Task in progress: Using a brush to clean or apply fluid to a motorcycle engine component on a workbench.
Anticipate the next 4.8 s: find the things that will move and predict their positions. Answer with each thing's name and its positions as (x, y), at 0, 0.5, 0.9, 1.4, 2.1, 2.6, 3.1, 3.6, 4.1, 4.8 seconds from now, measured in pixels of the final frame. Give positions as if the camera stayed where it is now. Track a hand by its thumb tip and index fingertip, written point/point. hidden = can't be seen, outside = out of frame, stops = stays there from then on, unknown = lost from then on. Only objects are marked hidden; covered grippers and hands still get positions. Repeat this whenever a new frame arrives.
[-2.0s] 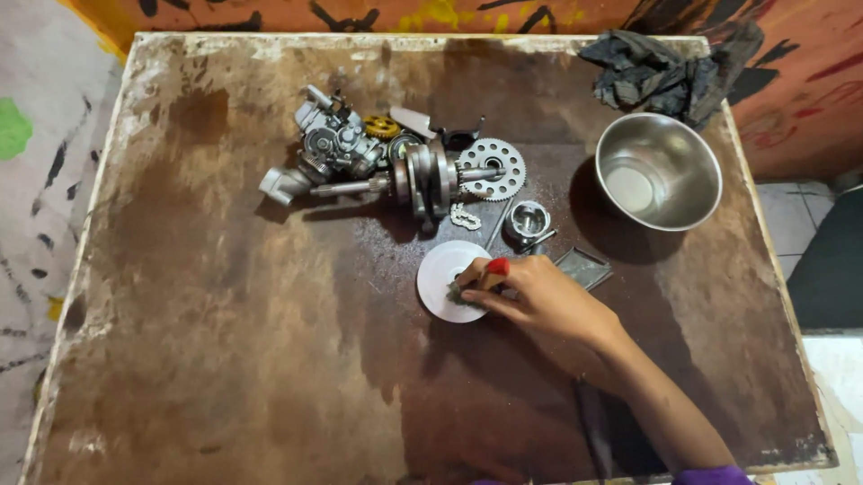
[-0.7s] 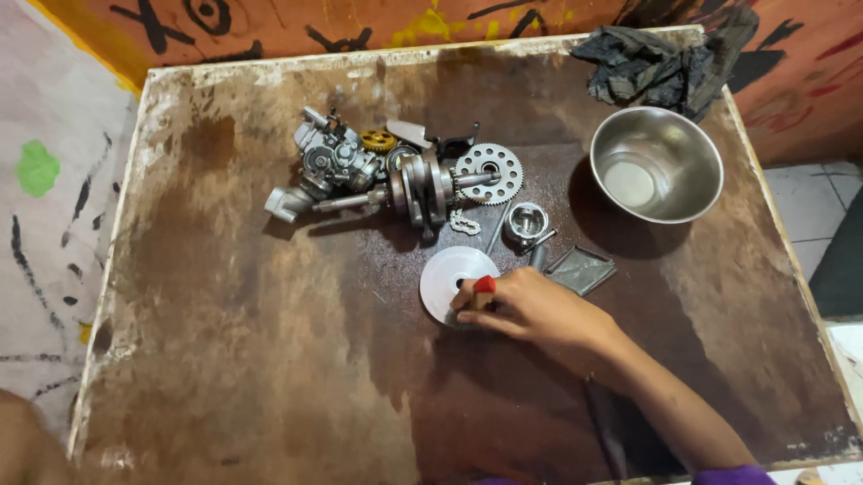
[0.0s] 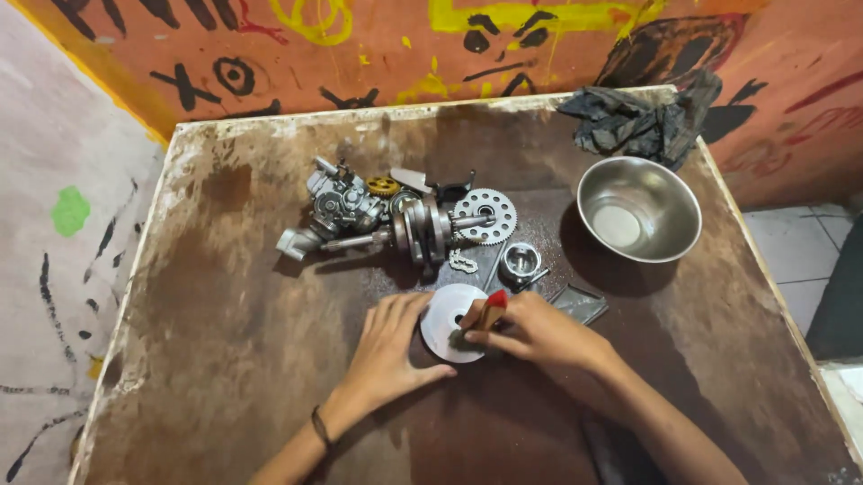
wooden paintbrush with red tip: (483, 321) (482, 314) (469, 339) (473, 323) (467, 332) (463, 349) (459, 348) (473, 326) (468, 345) (477, 324)
left hand: (451, 372)/(428, 294) (471, 373)/(445, 282) (467, 369)/(447, 285) stops
right hand: (472, 338)/(466, 329) (475, 328)/(468, 315) (464, 352)/(455, 341) (465, 342)/(452, 330) (465, 351)/(454, 335) (466, 361)/(454, 342) (464, 361)/(450, 344) (470, 344)/(458, 324) (465, 359)/(460, 344) (469, 339)/(461, 326)

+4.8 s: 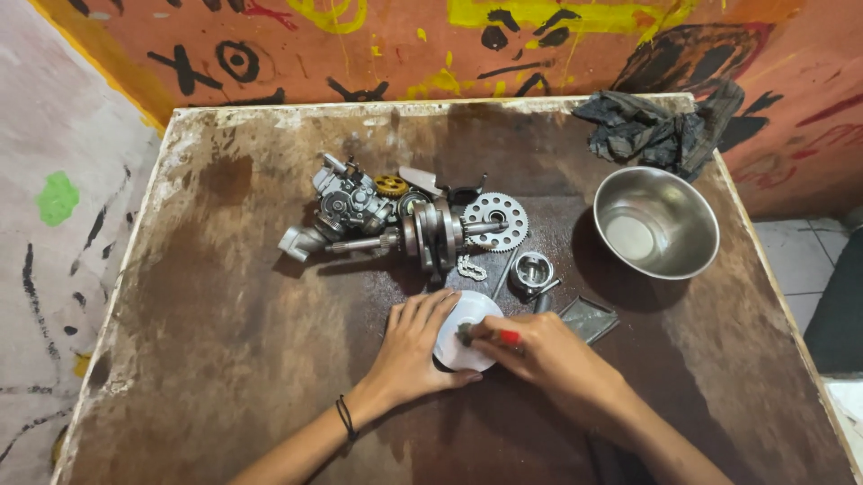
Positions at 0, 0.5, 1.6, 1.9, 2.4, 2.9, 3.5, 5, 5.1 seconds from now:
wooden paintbrush with red tip: (488, 335) (490, 331) (489, 326) (484, 327) (490, 311) (481, 327) (512, 298) stops
right hand: (479, 351)/(471, 336) (482, 350)/(477, 334) (481, 344)/(476, 331) (477, 345)/(476, 331) (475, 326)/(478, 314) (471, 339)/(469, 327) (497, 315)/(493, 303) stops

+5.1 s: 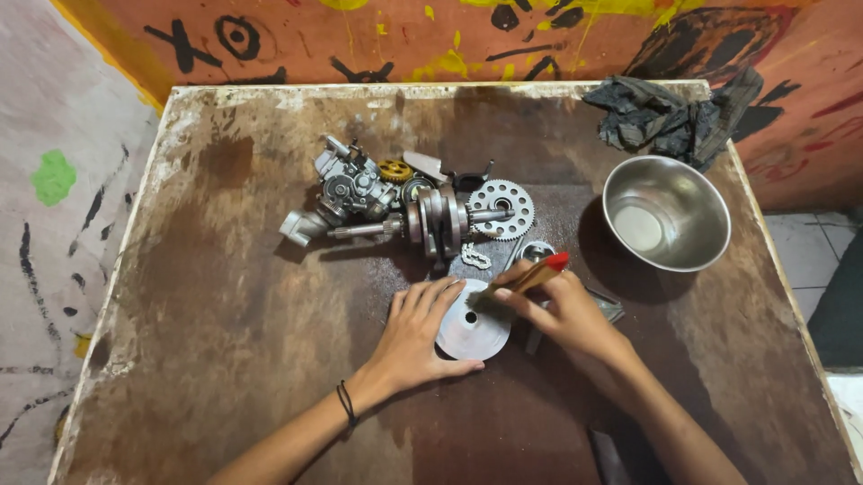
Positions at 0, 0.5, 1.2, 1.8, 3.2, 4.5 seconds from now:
wooden paintbrush with red tip: (518, 284) (511, 300) (507, 298) (513, 276) (448, 294) (449, 301)
left hand: (479, 370)/(458, 282) (479, 371)/(458, 284) (478, 370)/(458, 283) (479, 370)/(457, 282) (474, 366)/(429, 267) (479, 369)/(435, 262)
right hand: (501, 299)/(498, 289) (496, 315)/(493, 303) (491, 310)/(488, 298) (496, 291)/(494, 278) (440, 309)/(445, 287) (441, 317)/(444, 300)

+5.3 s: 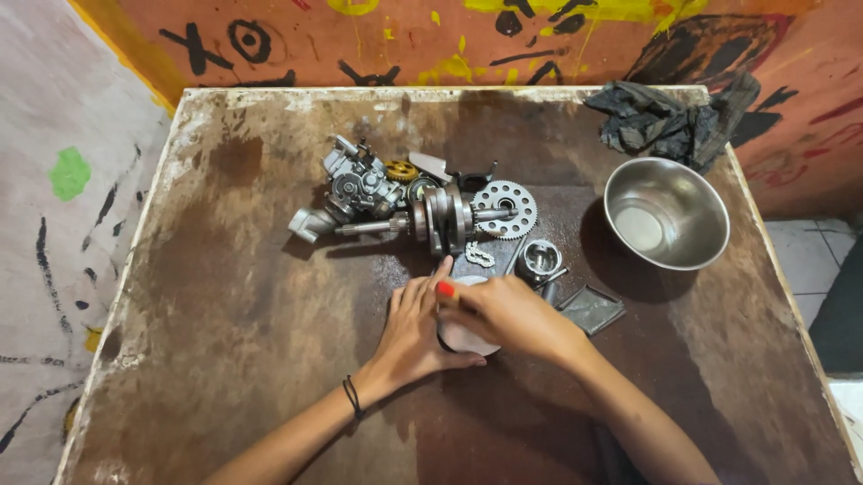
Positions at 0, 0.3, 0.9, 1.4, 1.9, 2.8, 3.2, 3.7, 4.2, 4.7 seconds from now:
wooden paintbrush with red tip: (456, 304) (459, 284) (455, 297) (468, 279) (451, 306) (450, 297) (454, 288) (468, 269) (482, 253) (480, 252)
right hand: (447, 321)/(450, 300) (451, 299)/(455, 283) (447, 317)/(453, 300) (454, 297)/(460, 283) (443, 324)/(449, 303) (447, 316)/(454, 299) (449, 314)/(458, 300) (456, 292)/(457, 268) (465, 275)/(467, 240) (467, 272)/(477, 255)

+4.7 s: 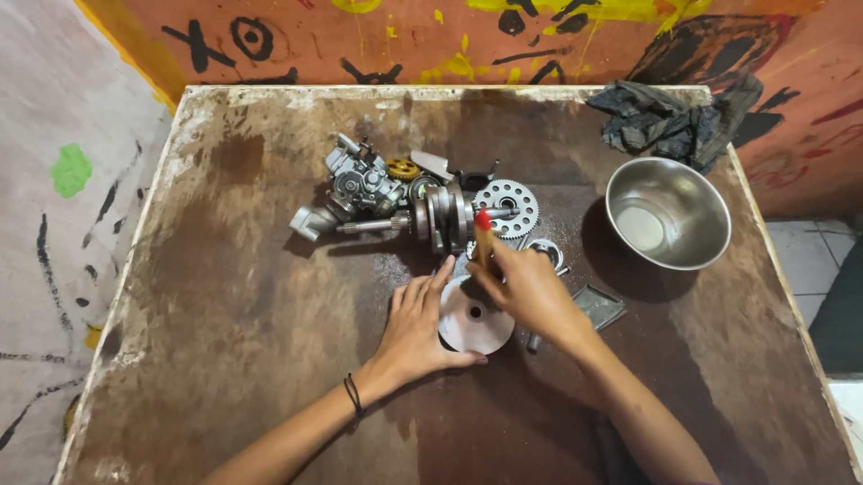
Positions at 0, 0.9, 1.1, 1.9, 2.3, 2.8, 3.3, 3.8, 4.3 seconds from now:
wooden paintbrush with red tip: (483, 252) (478, 263) (464, 273) (471, 280) (474, 284) (484, 260) (515, 278) (528, 265) (529, 275)
right hand: (469, 272)/(480, 255) (464, 280)/(473, 256) (452, 293)/(459, 275) (464, 297)/(473, 281) (468, 302)/(472, 280) (472, 283)/(479, 270) (500, 294)/(496, 282) (513, 287)/(507, 278) (513, 297)/(505, 287)

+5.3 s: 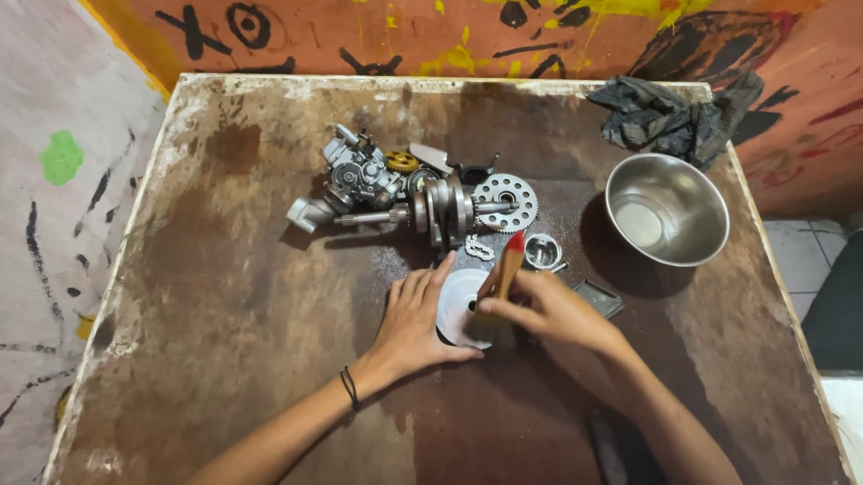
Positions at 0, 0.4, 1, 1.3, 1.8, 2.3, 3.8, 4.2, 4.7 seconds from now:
wooden paintbrush with red tip: (499, 288) (498, 285) (494, 296) (499, 282) (488, 302) (496, 282) (482, 325) (481, 338) (476, 356)
right hand: (487, 310)/(485, 296) (481, 302)/(482, 289) (476, 314)/(476, 300) (481, 302)/(482, 288) (472, 320)/(476, 306) (478, 298)/(480, 284) (488, 341)/(460, 321) (491, 360)/(466, 341) (491, 373)/(464, 359)

